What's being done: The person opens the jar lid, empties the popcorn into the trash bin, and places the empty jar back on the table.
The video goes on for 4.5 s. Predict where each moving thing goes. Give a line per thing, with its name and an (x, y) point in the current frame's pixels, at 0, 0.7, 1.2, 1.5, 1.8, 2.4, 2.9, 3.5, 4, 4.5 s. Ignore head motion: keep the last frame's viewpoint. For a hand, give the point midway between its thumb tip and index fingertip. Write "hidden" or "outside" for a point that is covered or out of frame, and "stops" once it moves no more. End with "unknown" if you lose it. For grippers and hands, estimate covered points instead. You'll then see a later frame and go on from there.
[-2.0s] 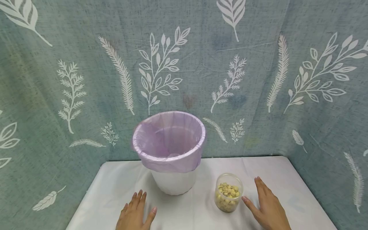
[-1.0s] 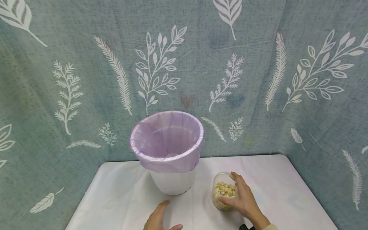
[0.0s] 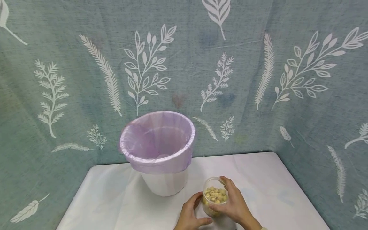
clear plastic jar: (215, 198) (210, 199) (204, 198) (203, 199) (203, 205) (200, 202) (201, 205) (200, 208) (198, 202) (201, 207)
clear round jar lid: (216, 191) (212, 191) (207, 191) (206, 193) (206, 199) (203, 195) (204, 198) (202, 203) (201, 195) (202, 201)
yellow popcorn: (215, 199) (209, 202) (203, 203) (202, 204) (201, 210) (198, 207) (199, 210) (199, 214) (197, 207) (199, 212)
left hand: (201, 203) (199, 198) (196, 198) (194, 199) (193, 204) (192, 202) (192, 204) (189, 206) (189, 200) (188, 205)
right hand: (208, 189) (203, 189) (197, 189) (197, 191) (197, 195) (201, 190) (200, 193) (202, 194) (199, 190) (200, 195)

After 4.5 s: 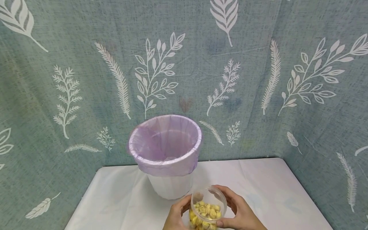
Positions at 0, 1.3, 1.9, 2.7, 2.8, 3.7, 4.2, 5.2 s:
clear round jar lid: (209, 203) (204, 198) (206, 210) (203, 201) (205, 200) (207, 210) (205, 200) (209, 211)

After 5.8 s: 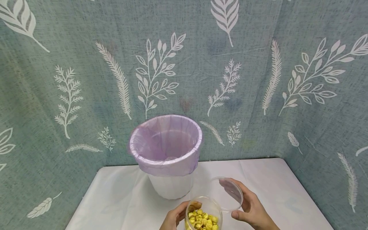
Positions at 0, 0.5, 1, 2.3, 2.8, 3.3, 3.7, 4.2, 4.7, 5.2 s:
clear plastic jar: (204, 217) (201, 216) (199, 216) (198, 215) (197, 215) (194, 214) (192, 215) (189, 214) (184, 212) (167, 206)
clear round jar lid: (225, 194) (235, 189) (236, 195) (235, 207) stops
yellow popcorn: (202, 220) (200, 220) (199, 220) (197, 220) (196, 220) (193, 219) (192, 219) (189, 219) (184, 217) (168, 210)
left hand: (190, 211) (188, 211) (187, 210) (185, 210) (184, 210) (180, 208) (178, 209) (176, 210) (171, 210) (157, 205)
right hand: (220, 191) (230, 187) (231, 192) (230, 203) (232, 206) (234, 202) (230, 185) (214, 153) (193, 134) (188, 133)

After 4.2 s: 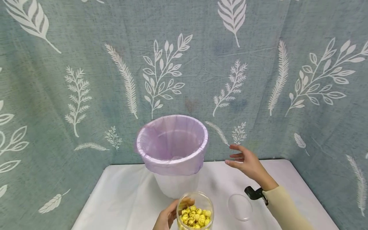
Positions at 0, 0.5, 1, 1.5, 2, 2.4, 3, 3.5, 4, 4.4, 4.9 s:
clear plastic jar: (195, 213) (190, 211) (174, 204) (152, 189) (135, 159) (134, 134) (150, 117) (158, 119) stops
yellow popcorn: (195, 218) (190, 216) (174, 208) (154, 195) (135, 167) (133, 141) (148, 122) (154, 122) (155, 121) (159, 122) (159, 123)
left hand: (182, 208) (177, 208) (163, 203) (141, 189) (124, 158) (125, 132) (141, 116) (150, 119) (151, 118) stops
right hand: (220, 153) (199, 134) (194, 132) stops

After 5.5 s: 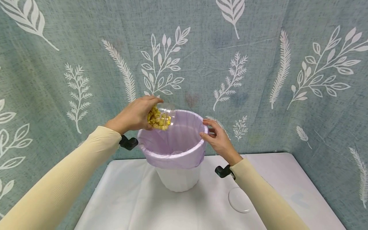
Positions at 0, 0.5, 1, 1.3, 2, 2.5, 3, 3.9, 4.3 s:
yellow popcorn: (158, 119) (159, 120) (159, 122) (159, 123) (163, 124) (161, 123) (160, 122) (163, 126) (162, 127)

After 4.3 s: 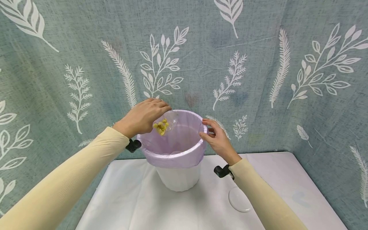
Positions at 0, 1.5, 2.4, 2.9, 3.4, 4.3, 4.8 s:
clear plastic jar: (162, 119) (165, 119) (167, 120) (170, 119) (168, 118) (169, 118) (176, 133)
left hand: (154, 114) (159, 113) (159, 117) (160, 116) (159, 117) (159, 116) (167, 134)

